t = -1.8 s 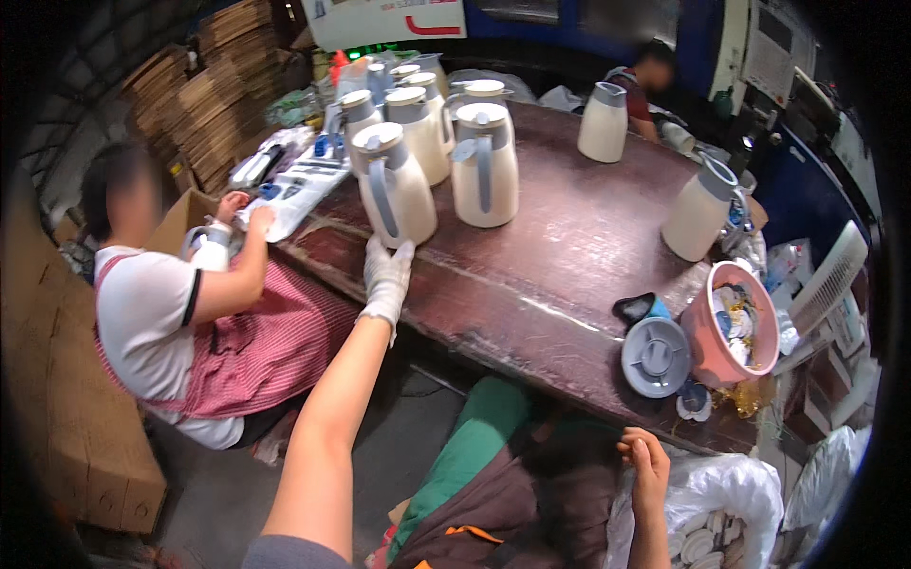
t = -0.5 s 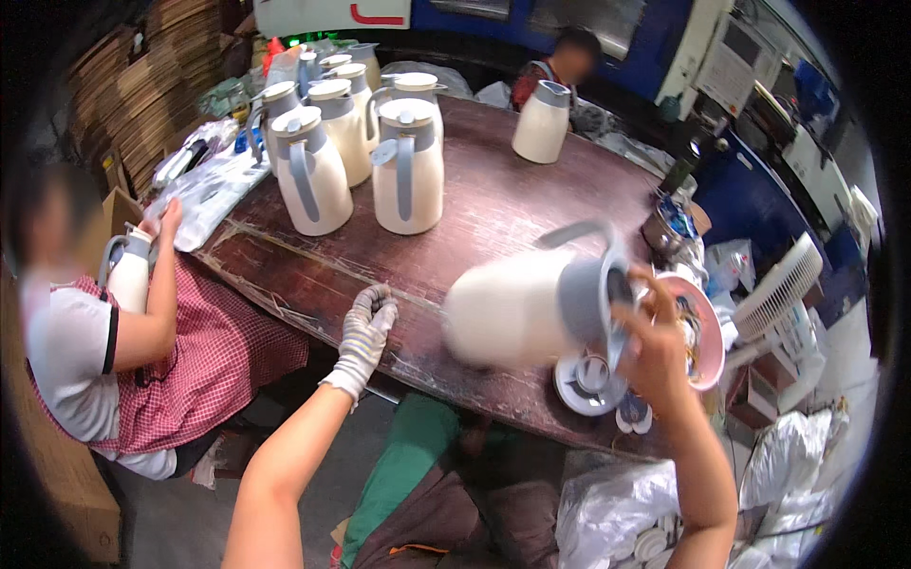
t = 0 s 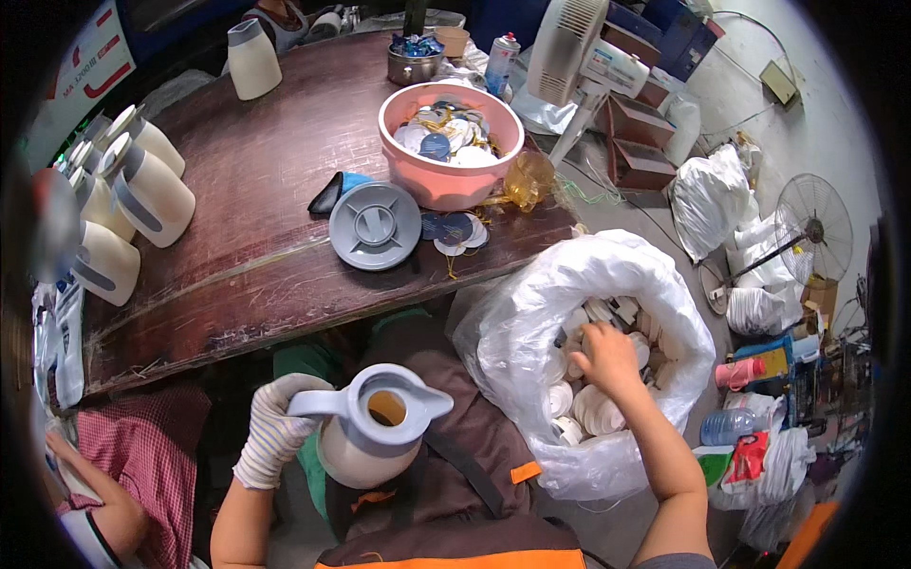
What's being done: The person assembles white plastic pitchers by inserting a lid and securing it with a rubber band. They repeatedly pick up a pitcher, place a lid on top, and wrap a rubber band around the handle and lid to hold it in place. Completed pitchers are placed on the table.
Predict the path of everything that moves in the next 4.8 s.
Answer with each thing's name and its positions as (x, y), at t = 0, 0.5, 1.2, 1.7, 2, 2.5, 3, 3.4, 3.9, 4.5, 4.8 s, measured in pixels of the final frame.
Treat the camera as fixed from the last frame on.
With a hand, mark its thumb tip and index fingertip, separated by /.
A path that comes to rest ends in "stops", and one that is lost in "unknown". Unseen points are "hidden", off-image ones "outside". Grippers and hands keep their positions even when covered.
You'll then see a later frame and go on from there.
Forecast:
white pitcher with grey handle: (373, 430) (374, 436) (330, 467) (332, 468) (333, 471) (333, 467) (339, 466) (326, 446) (331, 467) (311, 397) (311, 384)
white lid with grey lever: hidden (599, 338) (406, 432) (425, 432) (432, 433) (407, 439) (392, 470) (390, 387) (394, 445) (324, 325) (306, 316)
left hand: (329, 417)/(331, 394) (339, 435)/(342, 411) (336, 466)/(336, 430) (337, 470)/(342, 432) (348, 466)/(351, 434) (359, 461)/(359, 427) (375, 386)/(372, 369) (355, 406)/(346, 380) (353, 441)/(359, 424) (360, 415)/(370, 406) (338, 373)/(353, 372)
right hand: (573, 361)/(577, 329) (595, 356)/(600, 316) (428, 435)/(395, 385) (446, 418)/(427, 389) (441, 393)/(420, 386) (422, 491)/(376, 431) (405, 487)/(352, 453) (407, 432)/(386, 356) (409, 497)/(354, 442) (451, 241)/(455, 218) (471, 229)/(472, 214)

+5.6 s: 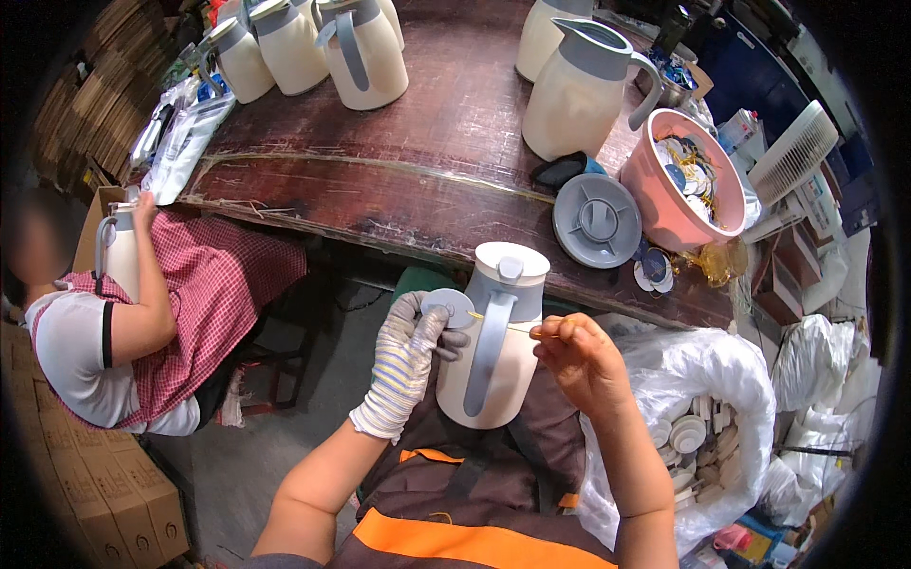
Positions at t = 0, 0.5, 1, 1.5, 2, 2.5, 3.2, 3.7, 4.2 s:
white pitcher with grey handle: (492, 341) (498, 342) (472, 377) (466, 382) (468, 378) (460, 378) (270, 152) (247, 98) (247, 98)
white lid with grey lever: (512, 260) (520, 260) (503, 304) (494, 310) (497, 304) (472, 307) (225, 96) (215, 58) (215, 58)
round tag with gold elastic band: (447, 309) (483, 321) (526, 369) (519, 367) (490, 373) (527, 363) hidden hidden hidden
white pitcher with grey handle: (575, 94) (575, 94) (575, 94) (575, 94) (575, 94) (575, 94) (575, 94) (582, 95) (459, 329)
left hand: (443, 308)/(446, 305) (470, 341)/(468, 309) (443, 361)/(434, 334) (447, 361)/(444, 343) (441, 344)/(440, 331) (425, 332)/(410, 312) (232, 151)/(216, 141) (319, 269)/(308, 249) (395, 289)/(395, 228)
right hand: (575, 331)/(557, 326) (493, 337)/(494, 303) (550, 359)/(539, 354) (540, 364)/(525, 356) (509, 384)/(499, 374) (548, 359)/(532, 356) (539, 355)/(532, 322) (572, 72)/(590, 29) (557, 405)/(555, 394)

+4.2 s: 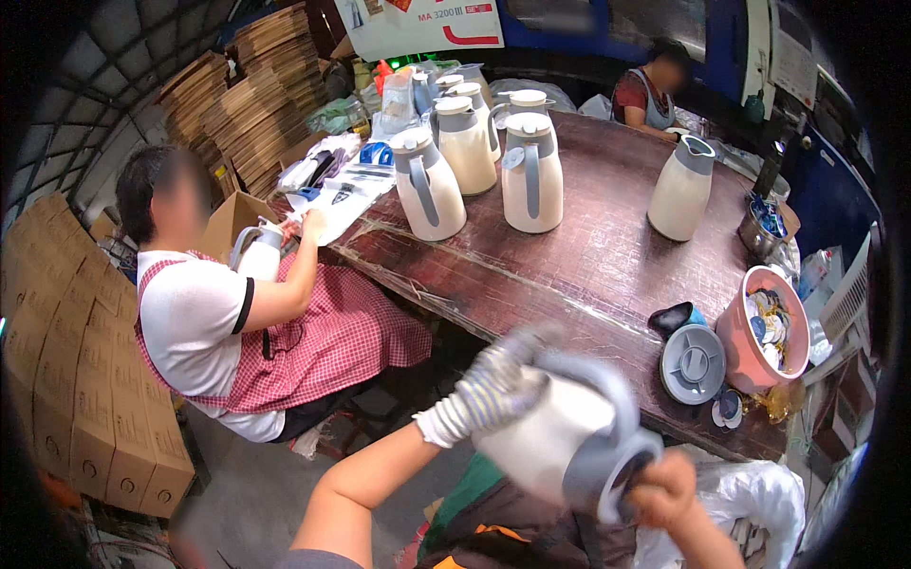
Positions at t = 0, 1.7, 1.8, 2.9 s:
white pitcher with grey handle: (567, 434) (592, 493) (588, 493) (547, 513)
white lid with grey lever: hidden (652, 479) (648, 477) (570, 535)
left hand: (540, 391)/(550, 346) (586, 500)/(605, 469) (585, 500)/(604, 468) (614, 466)/(621, 460)
right hand: (628, 501)/(631, 489) (636, 531)/(656, 484) (625, 533)/(644, 486) (553, 558)/(537, 534)

